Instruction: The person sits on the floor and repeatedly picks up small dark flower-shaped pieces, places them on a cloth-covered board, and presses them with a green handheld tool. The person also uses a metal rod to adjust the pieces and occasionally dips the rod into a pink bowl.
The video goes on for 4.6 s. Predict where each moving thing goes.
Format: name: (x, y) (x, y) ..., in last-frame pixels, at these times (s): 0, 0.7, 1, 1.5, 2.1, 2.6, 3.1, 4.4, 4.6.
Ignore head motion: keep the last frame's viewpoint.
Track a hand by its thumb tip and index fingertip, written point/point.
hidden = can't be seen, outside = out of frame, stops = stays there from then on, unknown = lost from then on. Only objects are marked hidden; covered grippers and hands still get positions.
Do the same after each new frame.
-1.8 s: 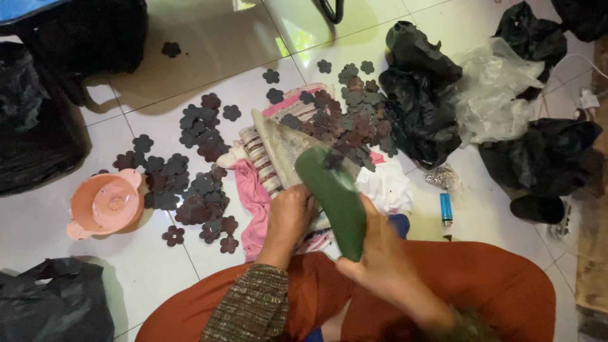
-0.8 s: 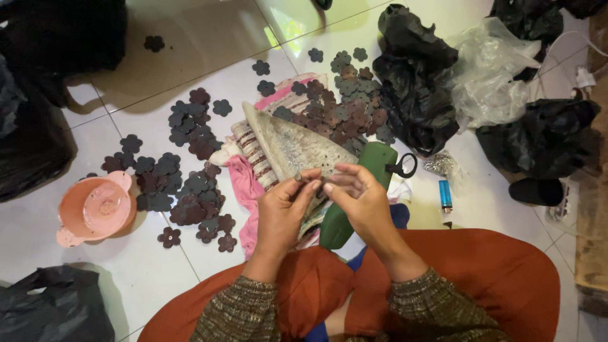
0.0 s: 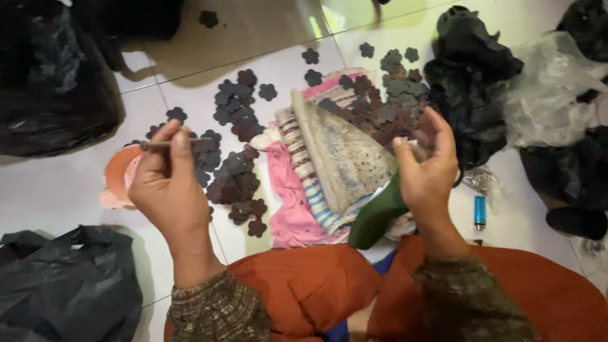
green plastic shoe last: (382, 207) (382, 207) (382, 207) (382, 207) (382, 207) (382, 207) (394, 199) stops
metal punch rod: (175, 143) (156, 142) (181, 142) (308, 164) (298, 157) (317, 172) (319, 171) (343, 181) (343, 180)
dark brown flower cutout: hidden (240, 190) (255, 192) (329, 169) (349, 161) (345, 189) (345, 189) hidden hidden
dark brown flower cutout: hidden hidden hidden (329, 166) (328, 156) (337, 159) (346, 163) (353, 161) (353, 161)
left hand: (179, 134)/(175, 122) (158, 133)/(156, 122) (182, 134)/(181, 126) (320, 169)/(321, 168) (308, 165)/(305, 164) (324, 177)/(330, 166) (329, 175)/(331, 167) (348, 187)/(347, 180) (348, 187)/(345, 181)
right hand: (396, 141)/(415, 115) (242, 202)/(238, 183) (261, 200)/(263, 191) (338, 174)/(341, 160) (350, 168)/(349, 162) (386, 210)/(399, 194) (351, 210)/(395, 199) (353, 202)/(404, 199) (355, 205)/(399, 200)

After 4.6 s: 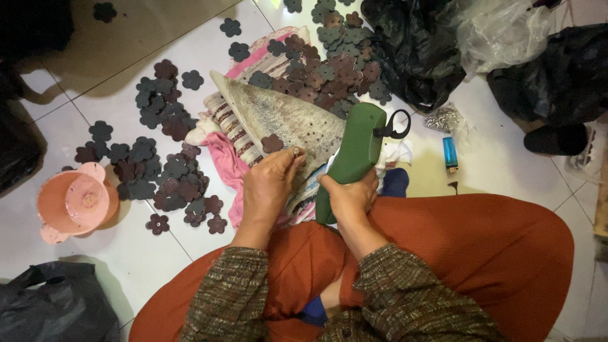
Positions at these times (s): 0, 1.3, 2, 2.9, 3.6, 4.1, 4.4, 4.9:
green plastic shoe last: (352, 160) (329, 166) (357, 150) (329, 163) (404, 147) stops
metal punch rod: (296, 153) hidden hidden hidden (287, 150) (280, 145) (260, 136) (249, 131)
left hand: (303, 159)/(299, 153) (299, 164)/(300, 158) (303, 165)/(304, 158) (300, 163)/(299, 160) (303, 154)/(301, 144) (286, 144)/(286, 137) (261, 136)/(259, 123) (256, 134)/(254, 123)
right hand: (321, 174)/(367, 158) (330, 203)/(352, 148) (363, 211)/(378, 159) (330, 203)/(354, 147) (333, 152)/(353, 123) (320, 161)/(322, 146) (328, 153)/(329, 133) (306, 120)/(303, 99)

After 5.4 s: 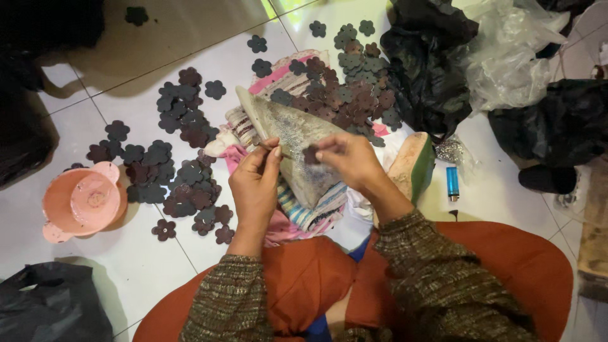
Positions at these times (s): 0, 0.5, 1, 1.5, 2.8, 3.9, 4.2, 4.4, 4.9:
green plastic shoe last: (409, 173) (420, 170) (402, 176) (401, 180) (340, 160) (345, 165) (458, 145) (334, 164) (330, 168)
metal punch rod: (272, 149) (283, 162) (288, 162) (310, 171) (313, 162) hidden hidden hidden hidden
dark brown flower cutout: (312, 154) (304, 175) (304, 175) hidden hidden hidden hidden hidden hidden
left hand: (277, 152)/(275, 141) (292, 168)/(292, 160) (296, 170)/(297, 164) (310, 175)/(311, 171) (306, 169)/(310, 163) (302, 171)/(309, 162) (302, 170)/(308, 162) (305, 171)/(308, 169) (304, 170)/(307, 168)
right hand: (316, 157)/(315, 148) (374, 148)/(393, 135) (399, 149)/(433, 149) (408, 155)/(408, 165) (345, 202)/(369, 150) (350, 226)/(372, 156) (354, 224)/(371, 192) (343, 221)/(365, 161) (341, 220)/(356, 162)

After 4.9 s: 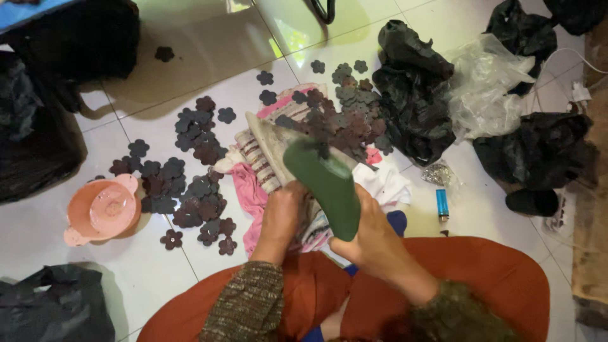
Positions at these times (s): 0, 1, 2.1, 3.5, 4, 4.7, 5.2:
green plastic shoe last: (329, 188) (381, 183) (392, 188) stops
metal punch rod: hidden (302, 180) (285, 173) (137, 181) (215, 184) (234, 193) (229, 195)
dark brown flower cutout: hidden (314, 188) (332, 197) hidden hidden hidden hidden
dark brown flower cutout: hidden hidden hidden (225, 195) (247, 195) (253, 194) (257, 194)
left hand: (305, 191)/(307, 189) (309, 185)/(308, 181) (288, 175)/(294, 164) (139, 180)/(134, 167) (215, 185)/(222, 180) (239, 192)/(238, 205) (233, 194)/(235, 202)
right hand: (338, 237)/(352, 183) (358, 206)/(403, 184) (342, 203)/(346, 190) (218, 198)/(217, 186) (261, 206)/(255, 198) (272, 193)/(265, 180) (266, 196)/(263, 184)

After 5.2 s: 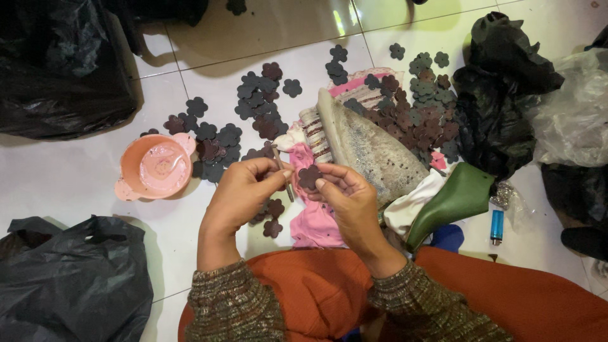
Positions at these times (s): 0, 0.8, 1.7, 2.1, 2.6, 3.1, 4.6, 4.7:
green plastic shoe last: (452, 200) (452, 200) (452, 200) (452, 200) (452, 200) (452, 200) (432, 200) (431, 200)
metal punch rod: (283, 173) (284, 177) (214, 133) (232, 133) (340, 166) (311, 161) (350, 178) (350, 178)
dark brown flower cutout: (310, 177) (303, 186) hidden hidden (360, 180) (344, 165) (359, 152) (359, 152)
dark brown flower cutout: hidden hidden (274, 130) (292, 137) (353, 179) hidden (359, 193) (359, 193)
left hand: (289, 173)/(287, 182) (287, 176)/(284, 183) (220, 131)/(220, 122) (235, 128)/(236, 121) (345, 179)/(343, 174) (324, 163)/(316, 160) (353, 181)/(354, 174) (354, 183)/(356, 175)
right hand: (320, 182)/(317, 167) (314, 189)/(308, 174) (273, 139)/(275, 118) (301, 143)/(306, 138) (365, 184)/(363, 175) (372, 190)/(368, 172) (390, 207)/(454, 215) (390, 207)/(452, 216)

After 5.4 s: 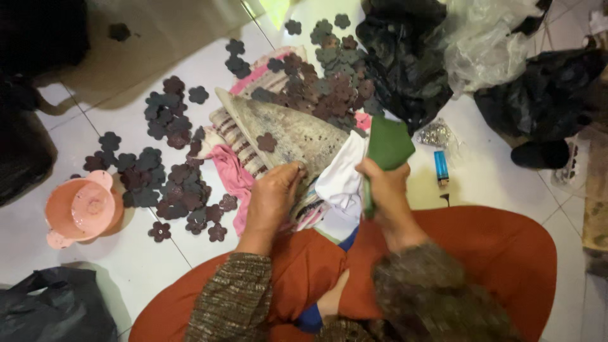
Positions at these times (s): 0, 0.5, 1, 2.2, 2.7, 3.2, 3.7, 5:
green plastic shoe last: (385, 155) (489, 100) (338, 174) (326, 171) (326, 169) (337, 161) (337, 182) (337, 182)
metal punch rod: hidden hidden hidden hidden hidden (278, 158) (291, 172) (249, 136)
dark brown flower cutout: hidden hidden hidden hidden hidden (299, 163) (316, 167) hidden
left hand: (303, 174)/(302, 169) (300, 172)/(303, 164) (298, 172)/(305, 164) (303, 172)/(305, 168) (303, 175)/(303, 174) (287, 161)/(287, 156) (301, 174)/(304, 164) (258, 138)/(258, 128)
right hand: (360, 163)/(380, 151) (384, 219)/(457, 166) (343, 225)/(363, 152) (344, 230)/(362, 160) (347, 231)/(353, 162) (337, 211)/(369, 144) (335, 176)/(349, 152) (343, 172)/(356, 140)

